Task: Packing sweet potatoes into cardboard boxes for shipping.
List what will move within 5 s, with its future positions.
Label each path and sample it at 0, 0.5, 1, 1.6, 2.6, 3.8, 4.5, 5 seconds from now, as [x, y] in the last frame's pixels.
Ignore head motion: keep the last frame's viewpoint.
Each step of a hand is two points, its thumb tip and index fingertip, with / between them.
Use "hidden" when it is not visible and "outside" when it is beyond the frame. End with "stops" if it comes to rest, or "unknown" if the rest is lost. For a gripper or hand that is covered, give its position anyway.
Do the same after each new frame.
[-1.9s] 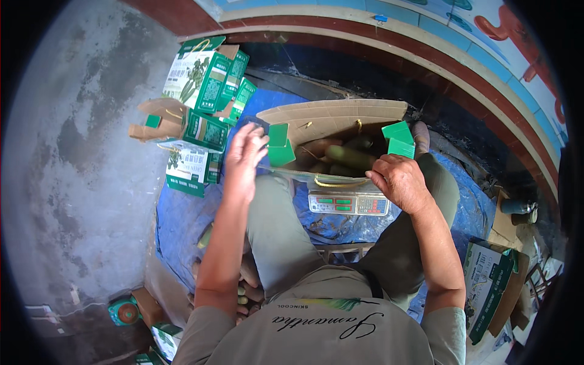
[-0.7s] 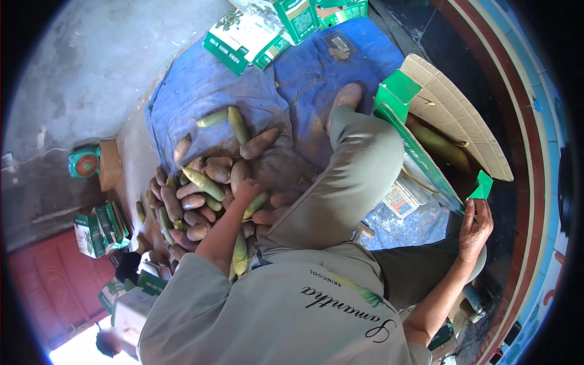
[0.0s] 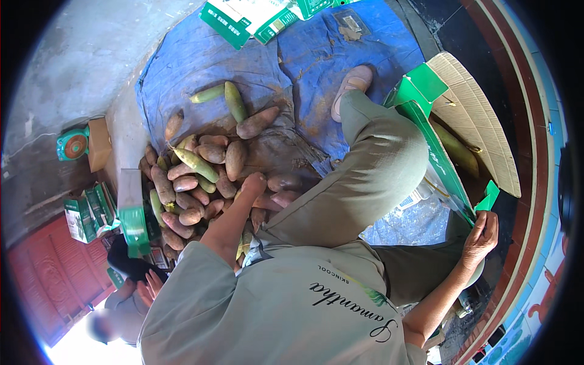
green cardboard produce box: [447, 141] [450, 141] [455, 141] [463, 147] [474, 161] [466, 149] [464, 146] [460, 140]
plump green radish: hidden hidden hidden hidden [447, 138] [443, 160] stops
left hand: [264, 180]/[263, 179] [263, 182]/[263, 173] [264, 187]/[264, 182] [246, 163]/[246, 150] [447, 96]/[450, 74] [255, 194]/[255, 189] [272, 192]/[275, 186] [270, 207]/[271, 195]
right hand: [487, 212]/[484, 214] [488, 215]/[485, 216] [478, 214]/[477, 218] [472, 208]/[473, 216] [464, 207]/[466, 212] [474, 206]/[473, 215] [475, 204]/[474, 213] [486, 214]/[482, 218]

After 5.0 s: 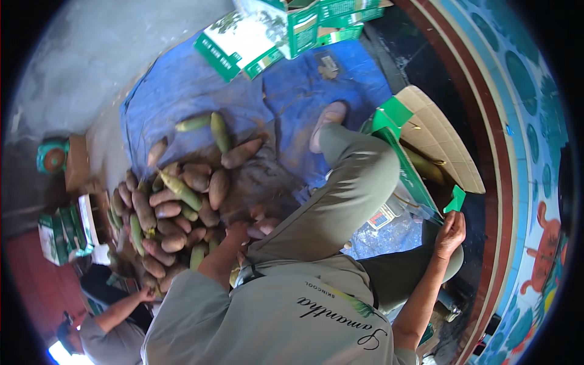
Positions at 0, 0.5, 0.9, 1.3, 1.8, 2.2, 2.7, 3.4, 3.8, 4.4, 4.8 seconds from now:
green cardboard produce box: [423, 155] [420, 154] [419, 155] [419, 155] [417, 155] [415, 160] [414, 160] [415, 158] [418, 157] [432, 163] [438, 169]
large reddish sweet potato: [242, 153] [242, 153] [242, 153] [242, 153] [242, 153] [242, 153] [256, 164] [249, 174] [248, 173] [274, 81] [405, 108]
left hand: [248, 237]/[248, 226] [262, 227]/[253, 212] [271, 235]/[265, 220] [271, 239]/[265, 224] [268, 216]/[263, 205] [235, 168]/[228, 151] [258, 179]/[248, 157] [253, 184]/[247, 170] [254, 184]/[248, 170] [267, 94]/[255, 72] [419, 121]/[434, 92]
right hand: [455, 211]/[452, 216] [458, 210]/[453, 215] [457, 211]/[454, 215] [457, 213]/[452, 217] [458, 213]/[452, 218] [459, 216]/[452, 220] [461, 219]/[454, 221] [455, 214]/[448, 218] [447, 213]/[445, 215] [439, 207]/[441, 214] [437, 205]/[438, 211]

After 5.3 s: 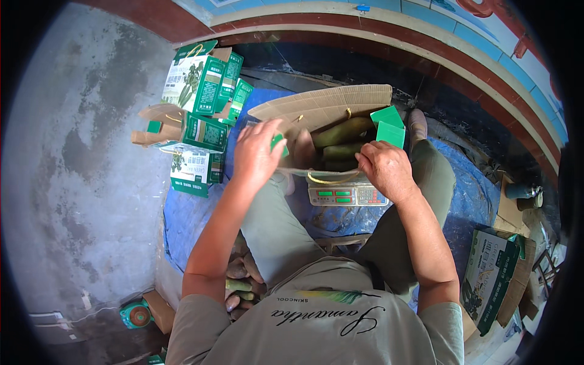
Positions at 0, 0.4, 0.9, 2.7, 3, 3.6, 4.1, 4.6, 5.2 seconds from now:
green cardboard produce box: [327, 135] [323, 137] [320, 137] [325, 136] [319, 137] [307, 136] [292, 150] [292, 150] [301, 143]
plump green radish: [342, 151] [342, 151] [342, 151] [332, 153] [339, 157] [312, 140] [177, 156] [233, 269] [233, 269]
left hand: [284, 143]/[280, 120] [246, 155]/[236, 142] [243, 156]/[230, 144] [295, 180]/[291, 168] [299, 177]/[294, 170] [317, 163]/[305, 137] [225, 145]/[196, 135] [266, 266]/[259, 260] [238, 219]/[232, 213]
right hand: [362, 157]/[370, 158] [371, 145]/[377, 146] [385, 134]/[389, 135] [350, 154]/[343, 146] [342, 156]/[342, 152] [335, 142]/[321, 120] [339, 161]/[344, 134] [356, 177]/[347, 162] [369, 165]/[364, 153]

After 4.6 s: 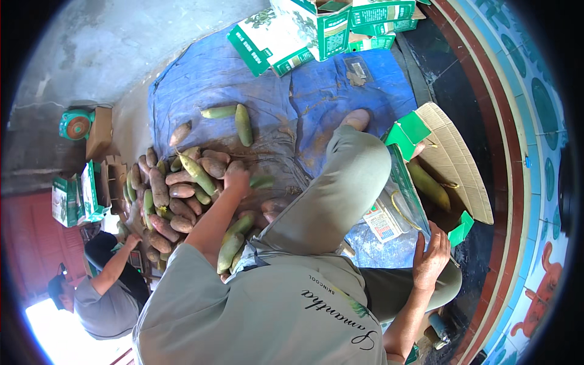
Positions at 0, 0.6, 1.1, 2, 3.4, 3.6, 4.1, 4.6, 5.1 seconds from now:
green cardboard produce box: [431, 178] [442, 183] [454, 193] [441, 194] outside outside hidden hidden hidden
left hand: [252, 188]/[251, 176] [293, 138]/[293, 126] [379, 160]/[392, 144] [402, 168]/[402, 160] [469, 240]/[479, 232] [457, 188]/[464, 176] [467, 180]/[469, 165] [468, 174]/[470, 154] [449, 121]/[452, 97]
right hand: [426, 235]/[435, 223] [436, 236]/[443, 227] [462, 224]/[470, 218] [455, 188]/[455, 184] [420, 345]/[425, 345] [447, 326]/[450, 324] [466, 293]/[470, 289] [481, 235]/[483, 231] [468, 214]/[470, 210]

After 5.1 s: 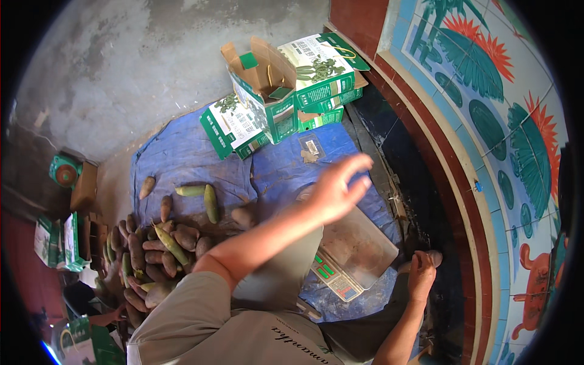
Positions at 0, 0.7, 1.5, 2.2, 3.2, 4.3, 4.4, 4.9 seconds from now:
green cardboard produce box: [262, 91] [258, 91] [334, 138] [367, 214] [381, 245] stops
left hand: [367, 182]/[368, 160] [244, 101]/[247, 99] [333, 92]/[339, 91] [408, 263]/[417, 261] [357, 264]/[359, 263] [363, 267]/[369, 260] [365, 268]/[372, 260] [271, 202]/[271, 194]
right hand: [418, 257]/[420, 253] [409, 258]/[411, 253] [405, 259]/[409, 253] [423, 263]/[417, 267] [441, 271]/[441, 267] [378, 284]/[397, 271] [376, 286]/[396, 272] [377, 287]/[397, 277]

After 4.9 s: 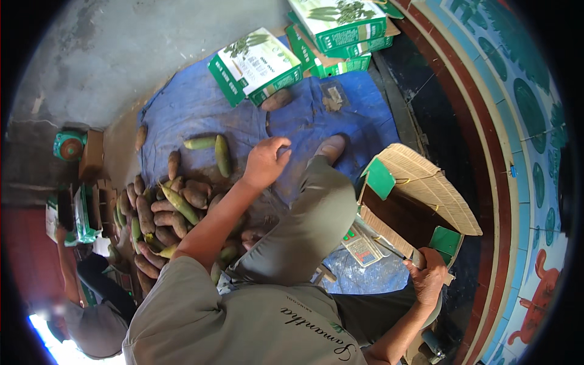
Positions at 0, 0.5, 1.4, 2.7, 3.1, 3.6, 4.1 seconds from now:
brown sweet potato: hidden hidden [283, 218] [395, 206] [392, 207] hidden hidden
left hand: [292, 155]/[291, 146] [295, 222]/[305, 208] [282, 229]/[278, 209] [391, 220]/[388, 192] [392, 216]/[393, 199] [394, 167]/[395, 158] [265, 158]/[262, 157]
right hand: [403, 263]/[423, 254] [407, 261]/[429, 252] [405, 257]/[425, 244] [411, 245]/[414, 246] [412, 247]/[417, 247] [415, 250]/[420, 249] [417, 246]/[423, 245]

